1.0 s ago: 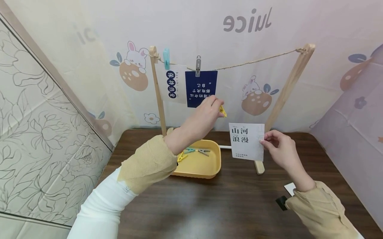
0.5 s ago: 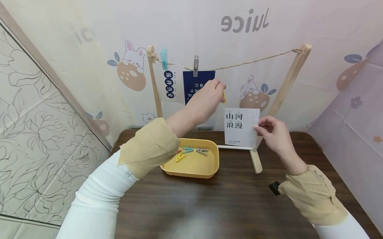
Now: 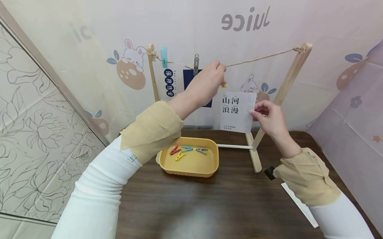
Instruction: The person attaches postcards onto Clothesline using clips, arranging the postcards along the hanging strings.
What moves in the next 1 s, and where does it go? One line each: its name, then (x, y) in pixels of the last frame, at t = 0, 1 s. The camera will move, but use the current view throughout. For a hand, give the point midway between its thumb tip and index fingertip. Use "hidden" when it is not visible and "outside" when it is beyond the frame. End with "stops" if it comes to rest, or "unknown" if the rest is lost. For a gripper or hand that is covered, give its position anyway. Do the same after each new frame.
white postcard with black Chinese characters: (237, 112) (234, 94)
yellow clip: (223, 84) (231, 67)
left hand: (230, 77) (239, 58)
right hand: (259, 111) (255, 93)

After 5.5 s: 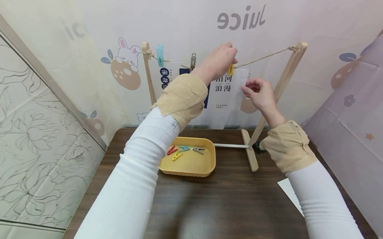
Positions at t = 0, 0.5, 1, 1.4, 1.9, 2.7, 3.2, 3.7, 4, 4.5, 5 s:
left hand: (242, 60) (239, 51) (231, 54) (215, 68) (198, 96) (187, 129) (185, 141) (184, 150) (184, 153) stops
right hand: (250, 86) (250, 87) (252, 92) (248, 104) (239, 122) (226, 146) (224, 155) (221, 159) stops

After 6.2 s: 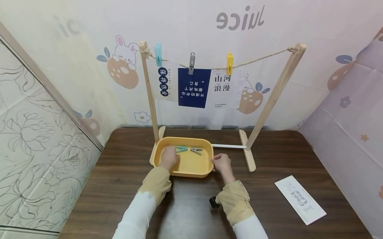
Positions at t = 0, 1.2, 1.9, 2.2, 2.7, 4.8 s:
yellow clip: hidden (178, 151) (182, 162) (180, 165) (180, 168) (179, 175)
white Good Luck postcard: (300, 199) (300, 199) (300, 199) (300, 199) (300, 199) (293, 205)
left hand: (183, 156) (186, 151) (188, 159) (185, 162) (185, 165) (182, 172)
right hand: (218, 161) (221, 160) (246, 172) (261, 182) (286, 191) (307, 204)

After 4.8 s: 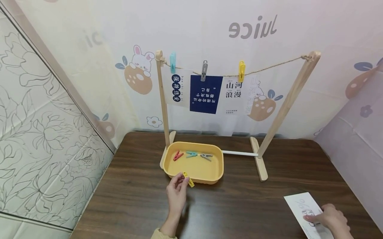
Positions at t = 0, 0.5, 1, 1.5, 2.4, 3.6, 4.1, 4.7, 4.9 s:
yellow clip: (189, 179) (189, 180) (191, 181) (198, 179) (221, 160) (255, 109) (264, 86) (272, 62) (272, 57)
white Good Luck postcard: (308, 217) (305, 216) (301, 214) (289, 197) (281, 166) (283, 123) (279, 110) (278, 96) (279, 93)
left hand: (192, 177) (193, 178) (195, 178) (204, 178) (229, 161) (265, 106) (276, 82) (284, 56) (283, 51)

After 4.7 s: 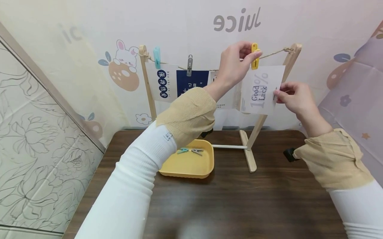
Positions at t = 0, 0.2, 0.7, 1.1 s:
yellow clip: (255, 56) (255, 51) (257, 46) (261, 44)
left hand: (266, 50) (266, 45) (268, 40) (270, 36)

